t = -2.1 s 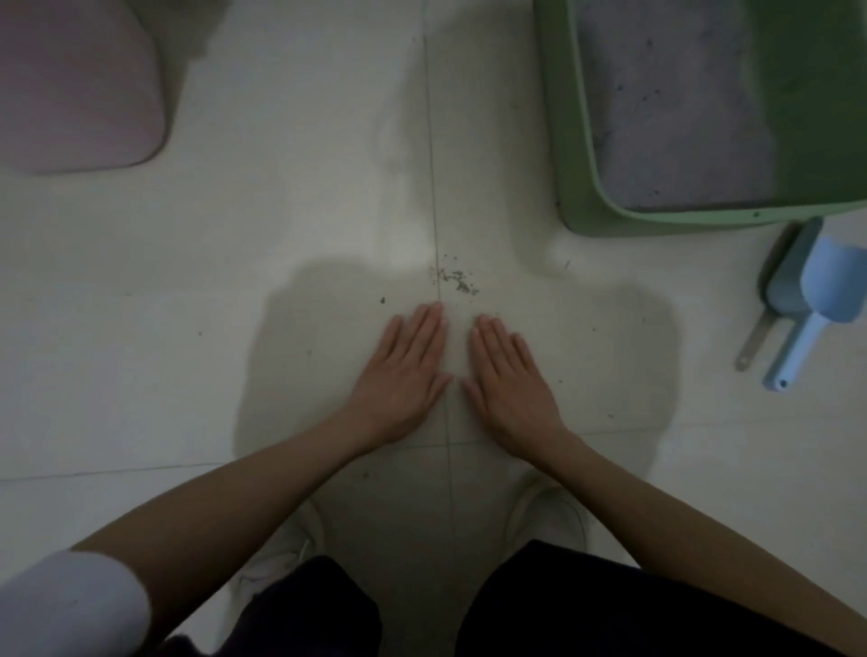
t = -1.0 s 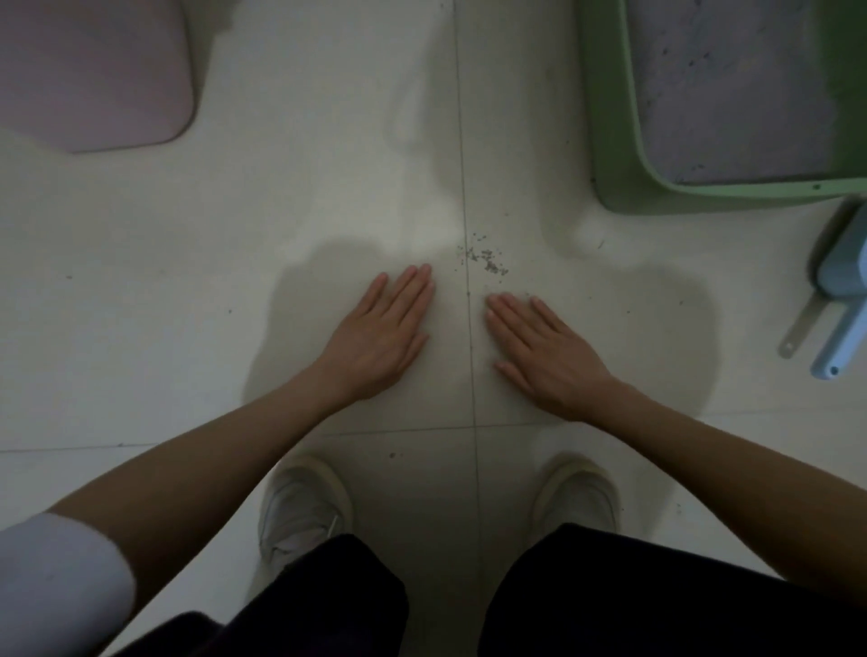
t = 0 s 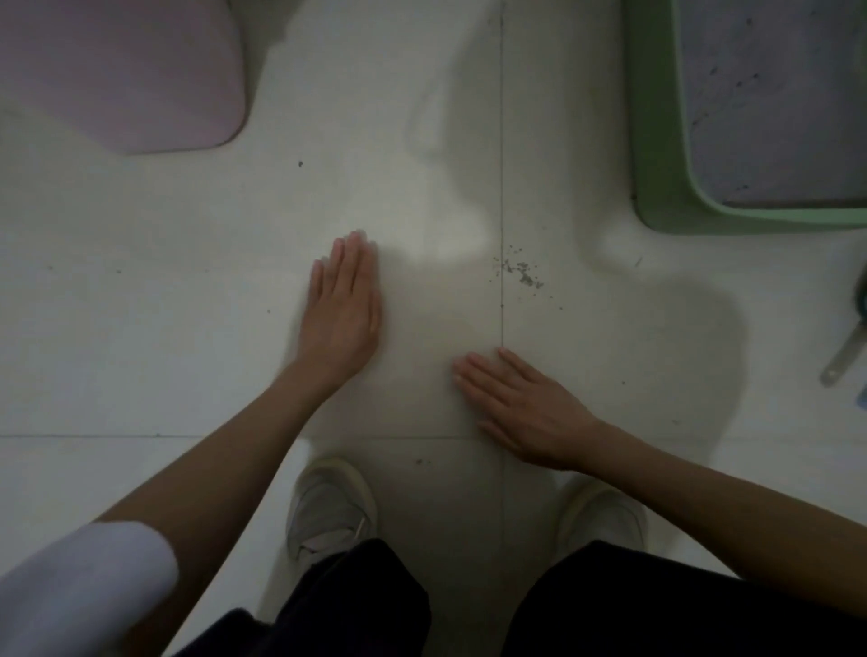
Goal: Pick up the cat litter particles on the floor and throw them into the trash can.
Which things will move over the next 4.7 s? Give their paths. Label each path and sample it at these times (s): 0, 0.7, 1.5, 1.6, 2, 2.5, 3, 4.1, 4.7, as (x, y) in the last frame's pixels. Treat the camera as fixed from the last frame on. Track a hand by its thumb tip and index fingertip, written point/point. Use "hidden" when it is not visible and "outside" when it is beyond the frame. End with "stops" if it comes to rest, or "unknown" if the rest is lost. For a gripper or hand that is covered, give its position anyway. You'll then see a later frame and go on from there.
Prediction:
small gray cat litter particles: (522, 274) (522, 274) (541, 287) (539, 286) (525, 290) (545, 292) hidden (551, 306) (535, 300)
left hand: (372, 290)/(362, 245) (392, 345)/(370, 293) (495, 301)/(527, 250) (468, 285)/(474, 235) (497, 348)/(487, 298) (526, 321)/(522, 279) (504, 295)/(497, 249) (541, 291)/(538, 287) (474, 262)/(474, 263)
right hand: (475, 405)/(464, 366) (505, 350)/(504, 298) (578, 323)/(587, 286) (585, 311)/(601, 270) (534, 318)/(533, 281) (571, 278)/(566, 238) (524, 328)/(520, 298) (595, 301)/(577, 293) (555, 296)/(549, 302)

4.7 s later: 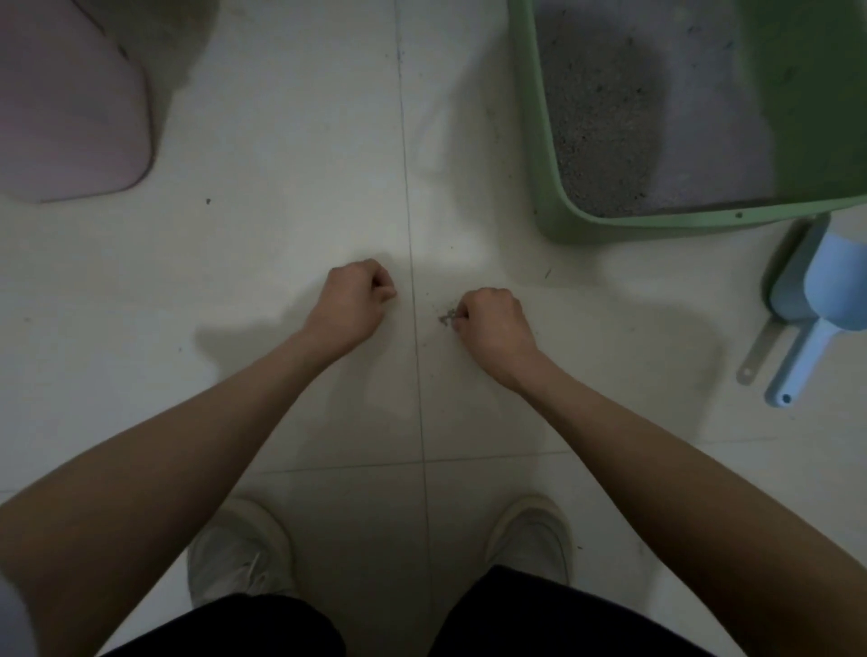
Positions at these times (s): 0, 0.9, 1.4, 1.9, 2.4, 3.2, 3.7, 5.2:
left hand: (382, 285)/(385, 286) outside outside outside (405, 339)/(384, 334) (447, 311)/(409, 298) (385, 298)/(361, 310) (436, 296)/(429, 309)
right hand: (468, 314)/(465, 319) outside outside outside (508, 322)/(499, 340) (453, 320)/(482, 318) (467, 313)/(470, 332) (512, 297)/(514, 314)

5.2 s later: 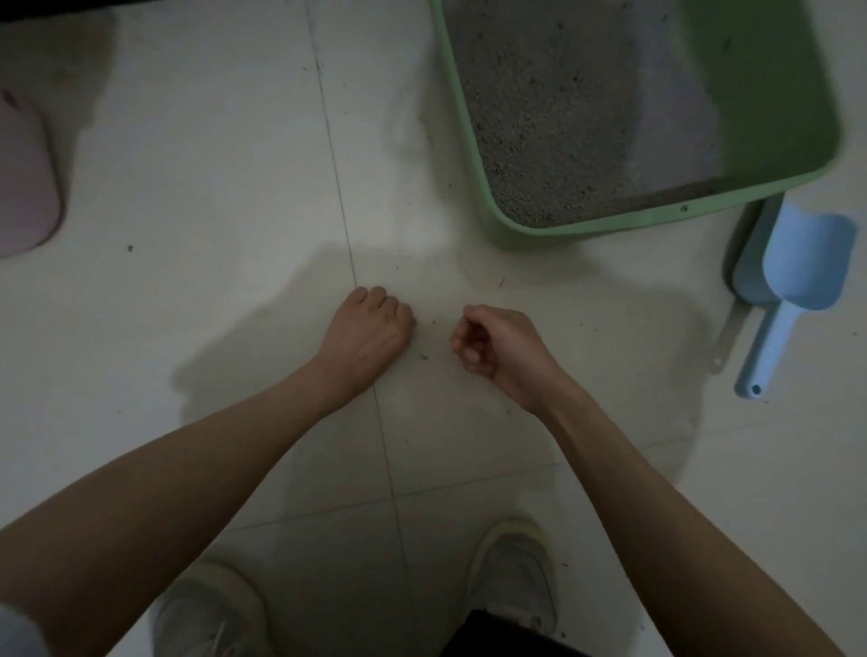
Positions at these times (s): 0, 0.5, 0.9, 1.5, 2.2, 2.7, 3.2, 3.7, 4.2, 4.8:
left hand: (386, 321)/(382, 335) (410, 306)/(380, 336) (410, 307)/(378, 334) (363, 331)/(361, 323) (399, 331)/(392, 330) (358, 283)/(363, 285) (396, 337)/(382, 323) (400, 322)/(395, 322) (354, 281)/(352, 274) (351, 323)/(357, 326)
right hand: (464, 316)/(464, 337) (432, 311)/(393, 327) (413, 307)/(374, 320) (454, 332)/(438, 355) (406, 323)/(406, 316) (439, 302)/(436, 306) (432, 343)/(428, 341) (421, 345)/(423, 344) (437, 325)/(429, 314) (398, 318)/(404, 316)

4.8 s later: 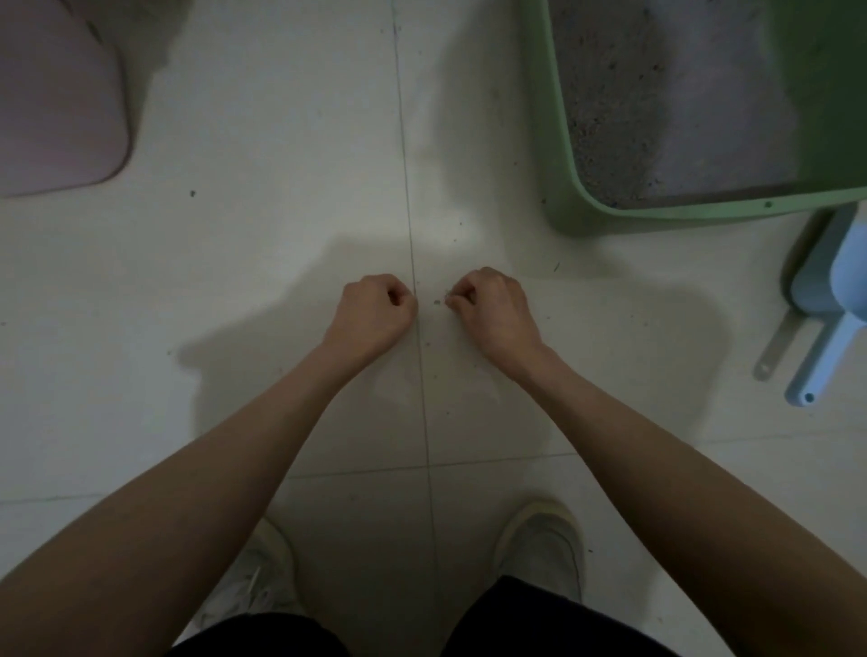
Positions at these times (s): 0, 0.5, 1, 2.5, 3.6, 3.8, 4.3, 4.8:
small gray cat litter particles: (438, 301) (460, 298) (448, 296) (450, 297) stops
left hand: (405, 289)/(408, 294) (457, 296)/(443, 284) (419, 266)/(421, 270) (436, 287)/(428, 289) (428, 283)/(419, 281) (445, 296)/(439, 293) (440, 299)/(431, 297) (435, 297)/(422, 289)
right hand: (450, 291)/(454, 290) (506, 302)/(506, 295) (460, 292)/(465, 291) (457, 303)/(468, 299) (457, 294)/(459, 298) (486, 334)/(498, 331) (484, 340)/(495, 330) (491, 338)/(489, 343)

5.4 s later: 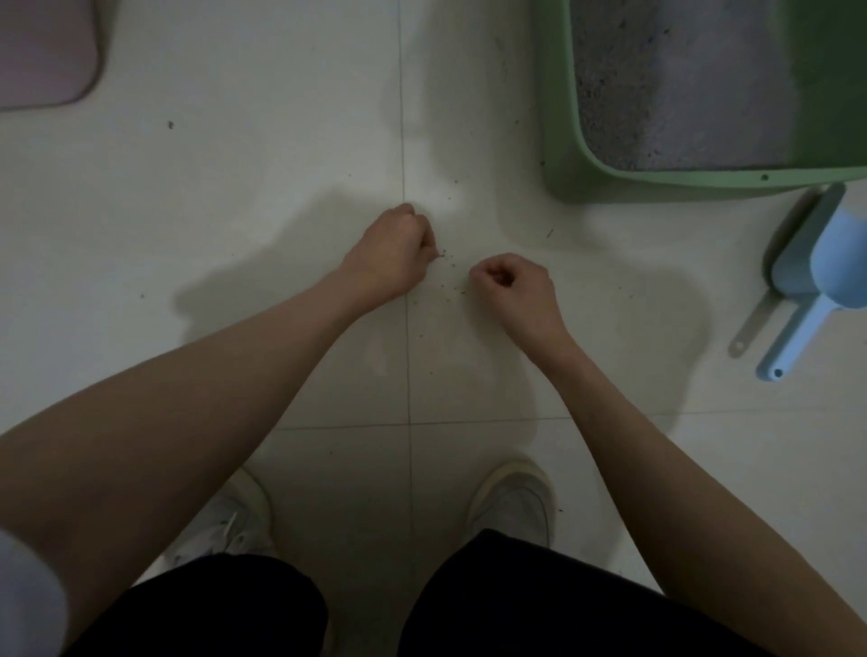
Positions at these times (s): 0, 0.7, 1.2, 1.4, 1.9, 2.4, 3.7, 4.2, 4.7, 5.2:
left hand: (435, 242)/(428, 244) (445, 240)/(430, 240) (436, 242)/(428, 244) (434, 227)/(428, 237) (435, 240)/(437, 250) (450, 249)/(439, 252) (443, 250)/(442, 242) (450, 298)/(444, 297) (454, 291)/(445, 291) (449, 289)/(437, 292)
right hand: (476, 273)/(469, 278) (497, 271)/(484, 272) (468, 265)/(472, 264) (470, 256)/(469, 265) (491, 279)/(489, 280) (485, 266)/(479, 276) (536, 273)/(543, 264) (514, 284)/(515, 286) (530, 341)/(562, 372) (542, 356)/(544, 368)

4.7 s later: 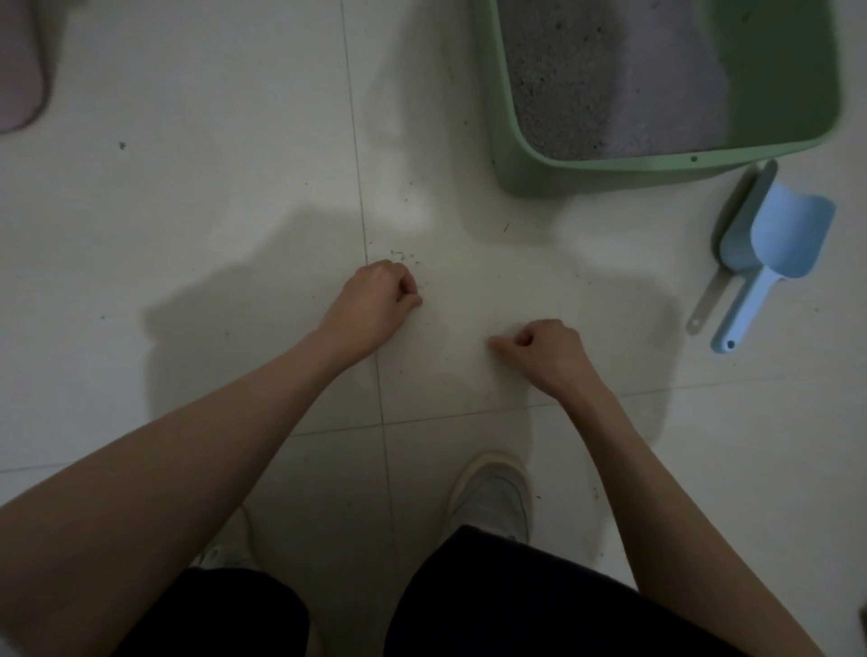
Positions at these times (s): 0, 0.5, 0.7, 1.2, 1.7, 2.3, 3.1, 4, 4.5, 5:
left hand: (417, 290)/(410, 290) (413, 288)/(402, 293) (410, 278)/(400, 286) (397, 334)/(383, 321) (420, 298)/(419, 309) (381, 302)/(370, 295) (372, 272)/(379, 268) (413, 287)/(404, 287) (363, 274)/(366, 273) (293, 219)/(310, 223)
right hand: (496, 334)/(528, 360) (509, 348)/(512, 358) (493, 337)/(496, 351) (441, 354)/(450, 347) (469, 322)/(464, 328) (439, 377)/(444, 370) (458, 345)/(454, 352) (463, 360)/(468, 362) (442, 275)/(447, 278) (410, 195)/(417, 192)

